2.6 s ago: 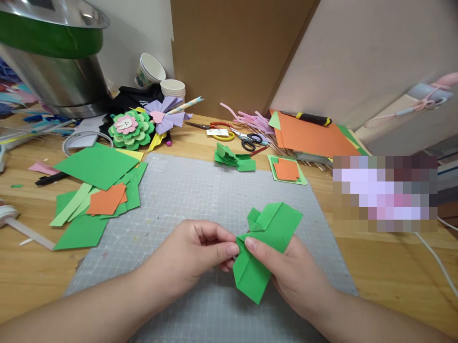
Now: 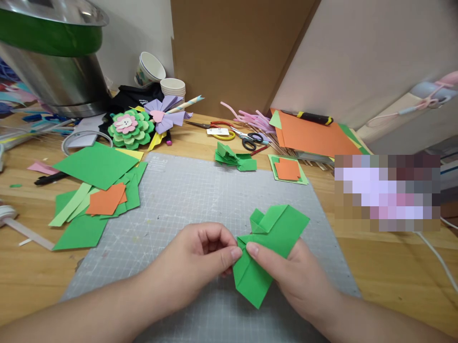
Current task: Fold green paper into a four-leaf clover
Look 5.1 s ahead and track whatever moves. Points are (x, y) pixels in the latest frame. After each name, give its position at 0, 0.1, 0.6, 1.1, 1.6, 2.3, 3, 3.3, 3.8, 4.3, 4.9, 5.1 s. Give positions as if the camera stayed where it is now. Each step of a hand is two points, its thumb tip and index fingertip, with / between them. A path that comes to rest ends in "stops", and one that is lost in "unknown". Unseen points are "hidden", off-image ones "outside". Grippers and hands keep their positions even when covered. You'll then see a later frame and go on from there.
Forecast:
folded green paper: (268, 251) (267, 251) (267, 251) (267, 252) (264, 250) (263, 256) (256, 272) (249, 242) (233, 213) (255, 223) (262, 223) (265, 229)
left hand: (245, 252)/(237, 260) (245, 252)/(235, 260) (241, 250)/(231, 260) (243, 253)/(231, 266) (240, 249)/(234, 265) (239, 261)/(223, 275) (241, 245)/(231, 246) (242, 243)/(234, 243) (234, 228)/(235, 236) (248, 243)/(243, 251) (248, 246)/(245, 248) (250, 249)/(250, 250)
right hand: (244, 245)/(251, 257) (242, 247)/(254, 259) (245, 246)/(243, 241) (240, 252)/(245, 253) (241, 245)/(245, 248) (237, 253)/(241, 253) (233, 254)/(233, 263) (237, 244)/(235, 242) (247, 238)/(238, 228) (240, 234)/(240, 247) (247, 233)/(242, 245) (243, 239)/(244, 250)

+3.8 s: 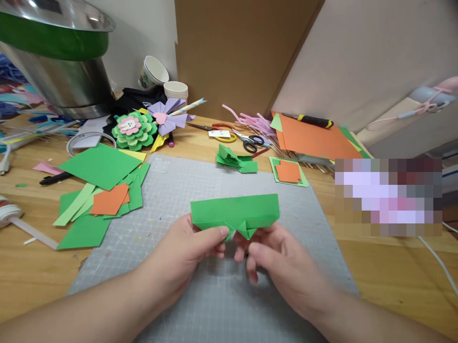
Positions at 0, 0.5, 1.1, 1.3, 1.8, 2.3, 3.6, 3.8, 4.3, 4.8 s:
folded green paper: (235, 214) (256, 224) (264, 224) (267, 230) (265, 227) (267, 229) (264, 230) (267, 227) (264, 233) (260, 287)
left hand: (237, 229)/(237, 236) (250, 244)/(245, 252) (250, 247)/(247, 249) (252, 250)/(252, 250) (248, 248)/(251, 254) (252, 247)/(244, 259) (250, 246)/(246, 264) (249, 244)/(245, 258) (235, 236)/(232, 248) (236, 270)/(225, 274)
right hand: (249, 239)/(240, 229) (242, 235)/(242, 248) (249, 234)/(244, 245) (245, 240)/(245, 251) (249, 236)/(248, 250) (249, 240)/(250, 254) (247, 238)/(249, 259) (250, 237)/(247, 252) (242, 258)/(237, 258) (242, 270)/(240, 274)

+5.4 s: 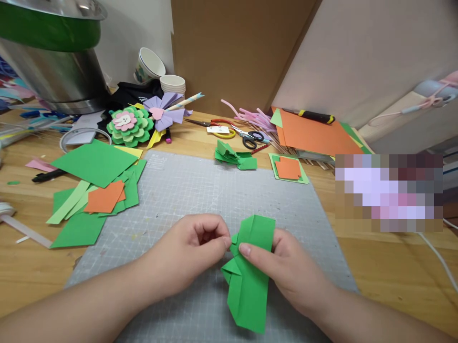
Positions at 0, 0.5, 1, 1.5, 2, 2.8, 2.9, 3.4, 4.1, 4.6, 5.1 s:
folded green paper: (251, 272) (250, 281) (249, 277) (248, 280) (250, 266) (251, 282) (251, 282) (255, 282) (255, 282) (254, 284) (246, 278)
left hand: (235, 239)/(227, 254) (238, 243)/(224, 256) (240, 252)/(229, 260) (233, 256)/(225, 260) (240, 237)/(232, 252) (244, 253)/(229, 260) (245, 253)/(229, 260) (243, 252)/(231, 258) (242, 249)/(230, 261) (242, 250)/(222, 272) (240, 246)/(222, 264)
right hand: (237, 244)/(242, 255) (233, 255)/(241, 267) (234, 252)/(247, 269) (232, 255)/(245, 268) (241, 242)/(241, 261) (238, 257)/(239, 280) (237, 257)/(239, 279) (240, 254)/(247, 271) (239, 256)/(250, 272) (240, 256)/(247, 273) (236, 272)/(231, 266)

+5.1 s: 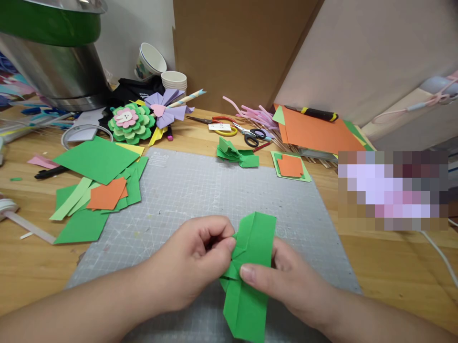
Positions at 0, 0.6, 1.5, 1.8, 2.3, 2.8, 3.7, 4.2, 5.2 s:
folded green paper: (250, 273) (264, 249) (264, 252) (267, 248) (267, 251) (267, 251) (268, 250) (270, 247) (265, 256)
left hand: (243, 242)/(225, 260) (241, 245)/(229, 263) (230, 258)/(225, 263) (234, 251)/(233, 264) (253, 253)/(240, 256) (249, 249)/(238, 255) (250, 254)/(237, 254) (245, 247)/(239, 252) (226, 253)/(225, 262)
right hand: (239, 268)/(234, 263) (240, 246)/(250, 256) (238, 258)/(248, 265) (242, 254)/(248, 262) (243, 255)/(256, 263) (241, 255)/(247, 261) (241, 252)/(252, 260) (244, 247)/(255, 255) (239, 259)/(246, 271)

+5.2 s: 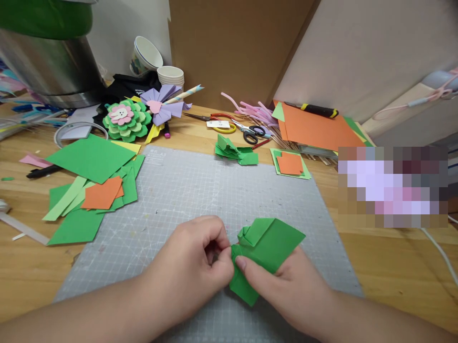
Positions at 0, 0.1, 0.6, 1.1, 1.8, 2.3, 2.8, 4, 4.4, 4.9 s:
folded green paper: (264, 255) (263, 259) (265, 242) (265, 252) (265, 251) (264, 254) (264, 256) (240, 237) (237, 241) (237, 243)
left hand: (224, 253)/(223, 262) (221, 255)/(222, 265) (241, 233)/(234, 245) (247, 248)/(238, 256) (241, 248)/(231, 263) (243, 244)/(230, 269) (244, 248)/(230, 268) (224, 233)/(221, 236) (233, 231)/(229, 232) (233, 235)/(229, 242)
right hand: (238, 259)/(244, 271) (238, 262)/(244, 274) (243, 242)/(248, 256) (241, 252)/(245, 262) (238, 251)/(246, 262) (243, 249)/(250, 257) (241, 250)/(247, 256) (242, 234)/(248, 236) (244, 235)/(244, 242) (243, 238)/(245, 244)

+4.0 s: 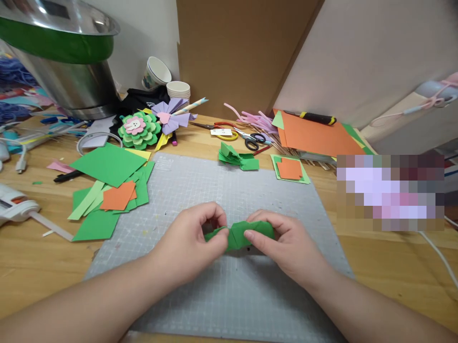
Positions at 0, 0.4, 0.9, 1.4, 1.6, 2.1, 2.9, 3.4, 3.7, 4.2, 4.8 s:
folded green paper: (241, 235) (239, 239) (239, 241) (241, 265) (242, 248) (245, 241) (244, 255) (245, 241) (248, 247) (246, 247) (266, 234)
left hand: (227, 232)/(224, 234) (235, 230)/(232, 231) (235, 234)/(232, 240) (238, 252)/(225, 260) (235, 237)/(230, 242) (239, 231)/(235, 234) (247, 259)/(242, 263) (239, 244)/(244, 236) (241, 251)/(247, 249) (243, 251)/(248, 254) (254, 253)/(247, 265)
right hand: (244, 233)/(248, 235) (245, 234)/(245, 240) (244, 236)/(246, 242) (246, 253)/(251, 262) (249, 240)/(254, 252) (248, 238)/(250, 244) (246, 250)/(246, 259) (250, 244)/(249, 250) (247, 246)/(249, 249) (248, 245)/(247, 247) (266, 241)/(260, 259)

